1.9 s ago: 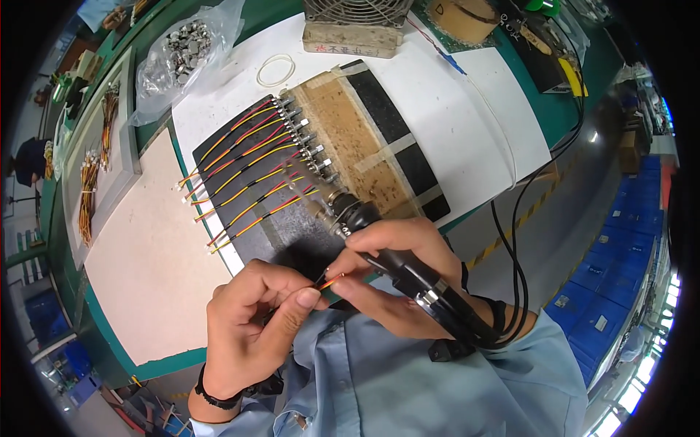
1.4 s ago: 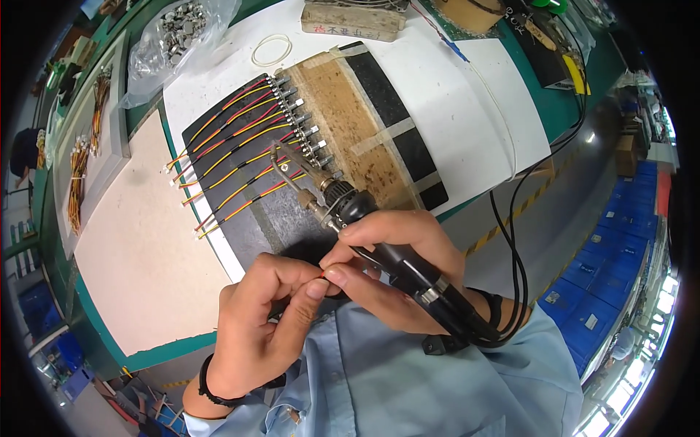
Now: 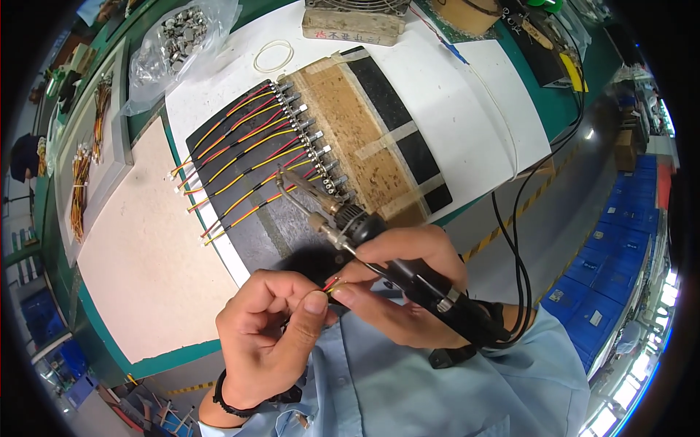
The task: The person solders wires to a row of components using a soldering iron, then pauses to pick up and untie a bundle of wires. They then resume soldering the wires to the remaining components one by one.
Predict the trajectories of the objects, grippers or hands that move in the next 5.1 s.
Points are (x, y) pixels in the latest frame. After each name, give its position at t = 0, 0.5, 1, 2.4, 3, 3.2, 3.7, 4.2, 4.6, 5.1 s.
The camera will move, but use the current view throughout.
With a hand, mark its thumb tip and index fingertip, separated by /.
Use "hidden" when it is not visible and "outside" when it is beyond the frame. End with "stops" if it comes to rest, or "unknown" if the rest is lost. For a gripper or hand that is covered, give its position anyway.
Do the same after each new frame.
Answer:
black soldering iron with solder feed tube: (377, 243) (392, 204) (433, 177) (426, 242) (431, 245) (427, 248) (424, 252) (423, 249) (433, 250) (435, 252)
red, yellow and black wire lead: (327, 286) (333, 241) (321, 200) hidden (322, 202) stops
left hand: (319, 299)/(312, 295) (319, 246)/(311, 249) (309, 208)/(305, 216) unknown
right hand: (344, 294)/(371, 244) (364, 249)/(366, 225) (390, 249)/(414, 200) (435, 288)/(445, 237) (438, 296)/(449, 241) (437, 303)/(444, 244) (440, 312)/(442, 251) (439, 307)/(442, 243) (448, 311)/(455, 248) (455, 310)/(459, 250)

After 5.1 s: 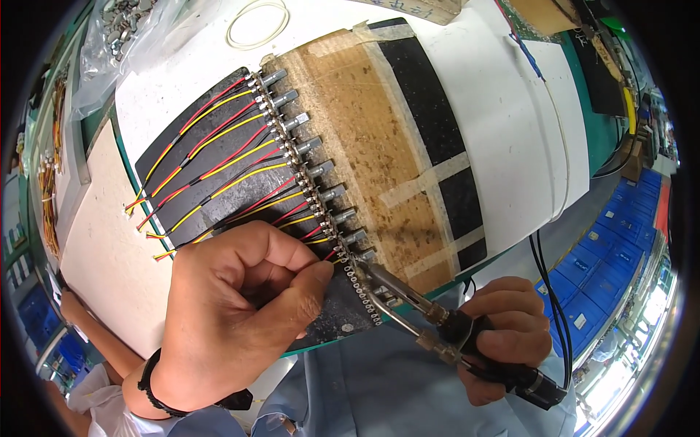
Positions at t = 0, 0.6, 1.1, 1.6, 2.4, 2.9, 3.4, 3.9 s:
black soldering iron with solder feed tube: (462, 332) (450, 330) (455, 330) (458, 331) (449, 339) (442, 336) (467, 333) (647, 131)
right hand: (468, 400)/(489, 338) (456, 401)/(474, 340) (457, 397)/(476, 340) (460, 390)/(482, 340) (450, 412)/(475, 351) (442, 406)/(466, 350) (463, 396)/(491, 339) (662, 146)/(649, 123)

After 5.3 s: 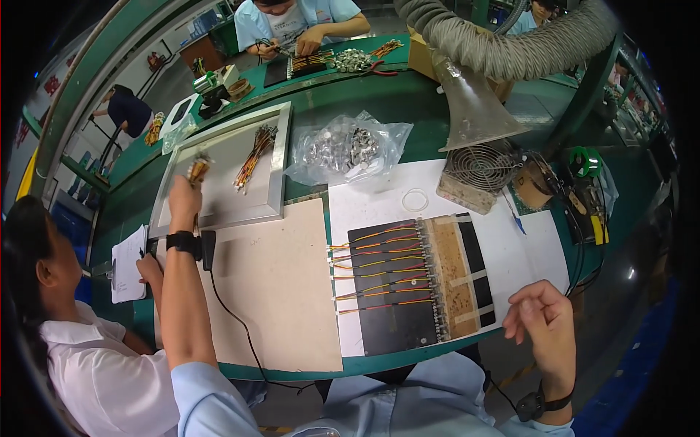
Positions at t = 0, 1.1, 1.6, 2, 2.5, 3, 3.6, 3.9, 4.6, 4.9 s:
black soldering iron with solder feed tube: (563, 197) (563, 197) (563, 197) (563, 197) (563, 197) (563, 197) (563, 197) (563, 197) (556, 189) (587, 212)
bundle of red, yellow and black wires: (197, 175) (381, 274) (346, 273) (347, 244) (280, 267) (265, 268) (264, 276) (270, 276) (266, 268) (270, 272)
white rubber band: hidden (359, 285) (345, 281) (337, 280) (451, 162) (413, 195) (414, 203) stops
left hand: (201, 182)/(190, 183) (313, 263)/(327, 247) (365, 315)/(374, 287) (372, 299)/(364, 277) (287, 306)/(275, 294) (255, 292)/(246, 282) (254, 300)/(248, 286) (258, 297)/(254, 273) (251, 277)/(251, 267) (251, 273)/(249, 269)
right hand: (524, 296)/(515, 303) (377, 268)/(376, 272) (358, 276)/(363, 266) (364, 300)/(363, 285) (455, 173)/(463, 170) (417, 187)/(420, 185) (416, 188)/(420, 190) (462, 211)/(469, 202) (571, 186)/(559, 184) (605, 229)/(592, 215)

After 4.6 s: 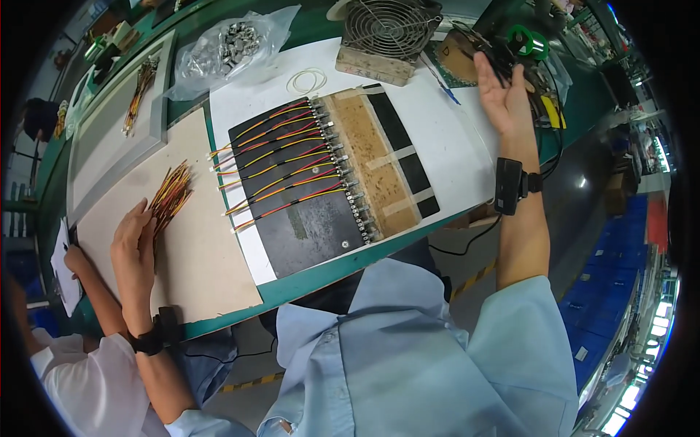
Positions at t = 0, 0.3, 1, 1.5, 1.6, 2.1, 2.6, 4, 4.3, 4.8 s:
black soldering iron with solder feed tube: (498, 63) (541, 89) (317, 200) (323, 194) (348, 186) (383, 201) (373, 229) (373, 232) (378, 230) (392, 230)
red, yellow and black wire lead: hidden hidden (236, 250) (266, 216) (210, 232) (261, 256) (333, 285) (336, 284) (335, 281) (348, 281)
red, yellow and black wire lead: hidden hidden (223, 231) (237, 257) (240, 262) (203, 248) (174, 236) stops
left hand: (150, 221)/(147, 210) (145, 217)/(143, 213) (216, 264)/(213, 255) (256, 242)/(246, 238) (234, 248)/(224, 246) (197, 242)/(197, 245) (323, 292)/(319, 292) (322, 294)/(313, 293) (327, 289)/(316, 287) (335, 286)/(323, 286)
right hand: (516, 63)/(500, 60) (567, 110)/(548, 94) (297, 252)/(294, 230) (302, 242)/(303, 213) (321, 239)/(323, 210) (355, 260)/(360, 237) (344, 290)/(357, 258) (345, 294)/(360, 258) (350, 286)/(365, 253) (363, 289)/(375, 266)

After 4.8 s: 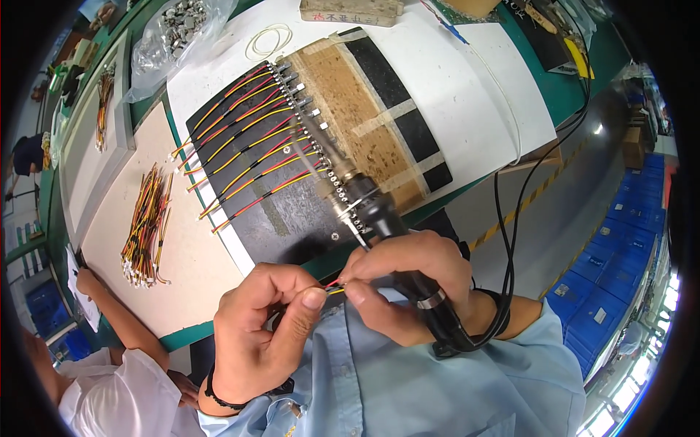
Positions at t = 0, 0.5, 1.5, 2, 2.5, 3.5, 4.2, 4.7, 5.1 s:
black soldering iron with solder feed tube: (381, 221) (428, 188) (421, 243) (424, 237) (437, 238) (424, 237) (444, 253) (439, 249) (423, 245)
red, yellow and black wire lead: (330, 288) (319, 237) (323, 206) (326, 192) stops
left hand: (317, 295)/(304, 293) (302, 246)/(296, 252) unknown
right hand: (350, 296)/(359, 274) (376, 258)/(384, 208) (425, 304)/(436, 239) (426, 301)/(438, 233) (439, 299)/(455, 229) (428, 295)/(444, 228) (451, 331)/(464, 254) (437, 306)/(460, 245) (429, 308)/(441, 241)

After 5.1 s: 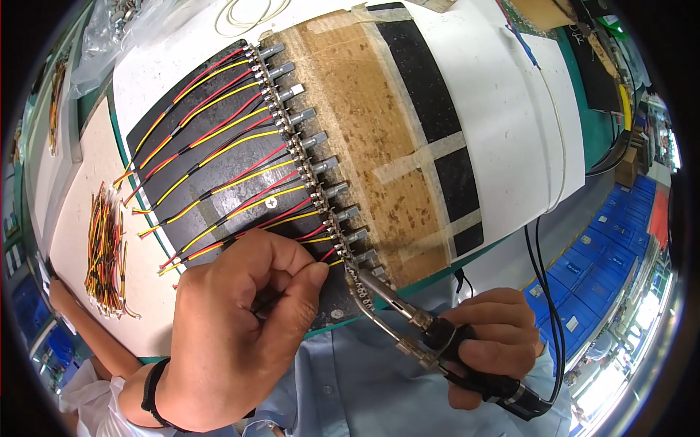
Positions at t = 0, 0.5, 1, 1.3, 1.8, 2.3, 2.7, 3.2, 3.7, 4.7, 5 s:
black soldering iron with solder feed tube: (445, 338) (449, 337) (462, 329) (484, 249) (494, 236) (498, 234) (458, 337) (384, 355) (406, 312) (420, 327) (404, 313)
red, yellow and black wire lead: (330, 259) (332, 259) (330, 260) (332, 256) (255, 296) stops
red, yellow and black wire lead: hidden hidden hidden hidden hidden hidden hidden (326, 384) (349, 369) (333, 358) (338, 365)
left hand: (314, 275)/(301, 280) (316, 276)/(298, 279) (314, 278)/(299, 281) (314, 275)/(305, 282) (112, 279)/(104, 267) (102, 269)/(98, 271) (110, 295)/(100, 294) (312, 381)/(304, 377) (331, 373)/(330, 361) (323, 369)/(316, 360) (327, 380)/(322, 370)
right hand: (440, 402)/(470, 347) (447, 407)/(473, 347) (461, 403)/(493, 333) (433, 349)/(484, 248) (468, 322)/(509, 207) (478, 326)/(518, 218) (378, 383)/(387, 347) (342, 394)/(362, 391) (365, 371)/(387, 353) (370, 369)/(394, 370) (361, 365)/(374, 360)

